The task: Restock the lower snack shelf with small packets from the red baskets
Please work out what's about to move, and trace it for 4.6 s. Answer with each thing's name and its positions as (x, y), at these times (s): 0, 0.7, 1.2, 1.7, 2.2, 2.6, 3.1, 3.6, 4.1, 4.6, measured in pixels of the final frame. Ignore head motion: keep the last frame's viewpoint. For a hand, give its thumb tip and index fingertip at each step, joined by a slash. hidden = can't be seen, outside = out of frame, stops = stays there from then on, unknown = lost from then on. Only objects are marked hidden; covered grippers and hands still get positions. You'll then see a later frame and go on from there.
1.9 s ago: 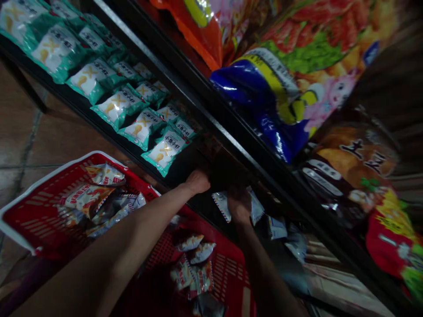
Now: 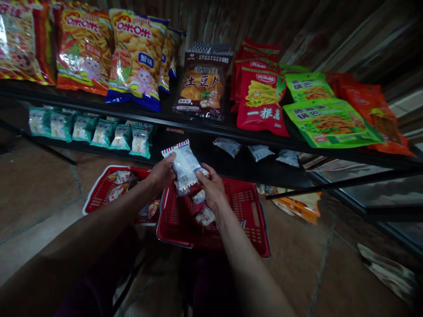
small white and orange snack packet with striped edges: (184, 166) (180, 165) (182, 168) (182, 166) (182, 164) (183, 163) (183, 163) (186, 165) (187, 160) (178, 158)
right hand: (195, 172)/(199, 165) (201, 167)/(199, 164) (189, 169)/(188, 166) (190, 167)/(190, 164) (189, 166)/(189, 162) (191, 164)/(191, 163) (192, 163)/(192, 162) (196, 165)/(196, 164) (197, 162)/(197, 161) (185, 170)/(190, 165)

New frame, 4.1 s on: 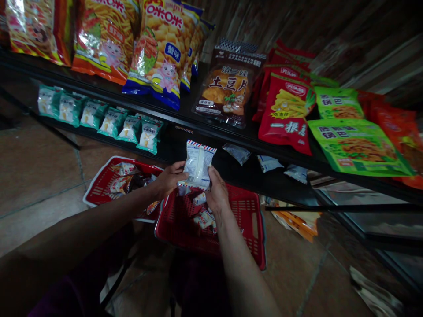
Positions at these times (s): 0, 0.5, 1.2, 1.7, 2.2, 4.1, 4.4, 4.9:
small white and orange snack packet with striped edges: (198, 165) (189, 161) (181, 174) (183, 171) (183, 176) (184, 175) (188, 174) (188, 175)
left hand: (190, 174)/(190, 163) (186, 165)/(188, 162) (179, 158)/(178, 158) (173, 152)/(173, 156) (174, 155)/(172, 159) unknown
right hand: (208, 168)/(207, 166) (195, 175)/(199, 169) (190, 180)/(193, 171) (198, 175)/(198, 178) (201, 175)/(202, 178) (189, 180)/(189, 173) (192, 180)/(193, 173) (191, 181)/(192, 174)

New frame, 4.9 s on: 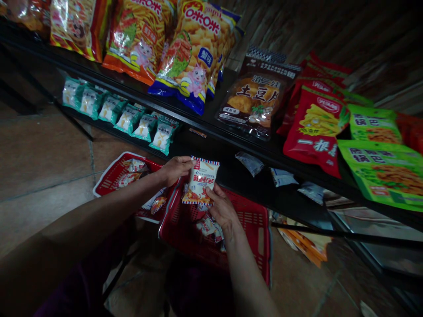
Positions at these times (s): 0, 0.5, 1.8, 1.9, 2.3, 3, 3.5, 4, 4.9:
small white and orange snack packet with striped edges: (202, 181) (203, 179) (210, 173) (210, 173) (208, 175) (213, 172) (214, 182) (215, 182) (209, 170)
left hand: (199, 162)/(199, 165) (204, 175)/(203, 175) (201, 180)/(199, 178) (200, 179)/(199, 179) (201, 182)/(200, 180) (200, 182)/(199, 173) (197, 187)/(201, 179) (194, 181)/(195, 174) (196, 181)/(192, 174)
right hand: (205, 188)/(205, 181) (207, 186)/(208, 181) (210, 185)/(215, 181) (209, 185)/(214, 181) (209, 186)/(214, 183) (213, 184)/(218, 181) (228, 178)/(221, 178) (229, 180)/(231, 183) (210, 183)/(213, 179)

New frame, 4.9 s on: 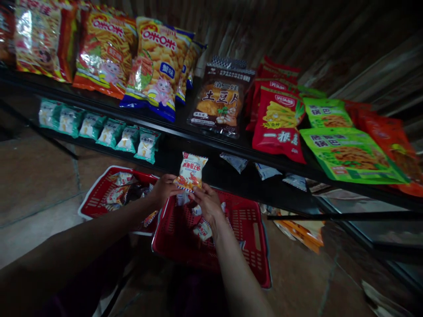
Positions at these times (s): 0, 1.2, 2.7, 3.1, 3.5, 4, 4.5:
small white and orange snack packet with striped edges: (191, 172) (175, 156) (174, 138) (172, 140) (174, 143) stops
small white and orange snack packet with striped edges: (234, 161) (234, 161) (234, 161) (234, 161) (229, 160) (203, 175) (180, 194)
left hand: (181, 185)/(176, 178) (176, 164)/(175, 158) (172, 146)/(174, 141) (177, 153)/(180, 146) (190, 165)/(197, 164) (183, 171)/(187, 166) (170, 179)/(171, 180)
right hand: (193, 185)/(197, 180) (180, 169)/(185, 166) unknown

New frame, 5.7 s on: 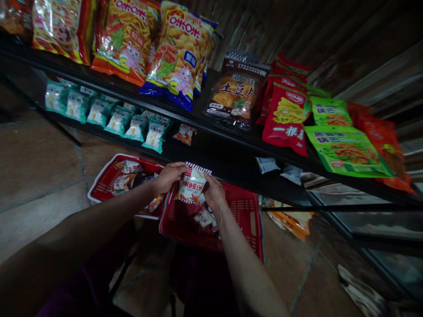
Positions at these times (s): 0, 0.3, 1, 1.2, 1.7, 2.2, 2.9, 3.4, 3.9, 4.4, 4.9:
small white and orange snack packet with striped edges: (194, 184) (193, 185) (203, 181) (203, 181) (192, 161) (193, 163) (195, 163) (180, 171) (180, 170) (182, 167) (191, 166)
left hand: (190, 168)/(189, 168) (189, 167)/(189, 168) (197, 191)/(198, 183) (195, 192)/(196, 184) (188, 174)/(187, 166) (188, 172)/(189, 171) (188, 170)/(187, 165) unknown
right hand: (204, 173)/(204, 173) (203, 172)/(203, 174) (212, 173)/(211, 173) (213, 174)/(210, 172) (200, 171)/(198, 172) (195, 175)/(199, 176) (198, 175)/(201, 178) (191, 181)/(193, 185) (195, 175)/(196, 173) (200, 173)/(200, 173) (206, 173)/(206, 173)

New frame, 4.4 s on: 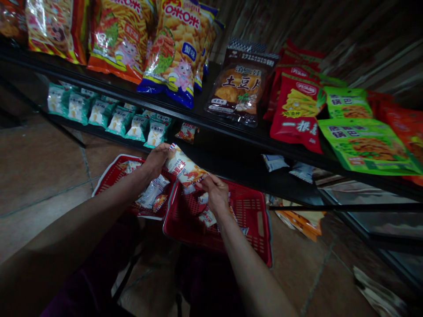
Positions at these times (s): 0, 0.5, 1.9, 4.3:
small white and orange snack packet with striped edges: (184, 167) (193, 166) (186, 164) (180, 169)
left hand: (175, 151)/(172, 151) (174, 156)/(174, 157) (178, 151)/(185, 156) (175, 150)/(176, 153)
right hand: (203, 174)/(203, 173) (209, 173)/(210, 174) (182, 188)/(176, 188) (197, 177)/(194, 179)

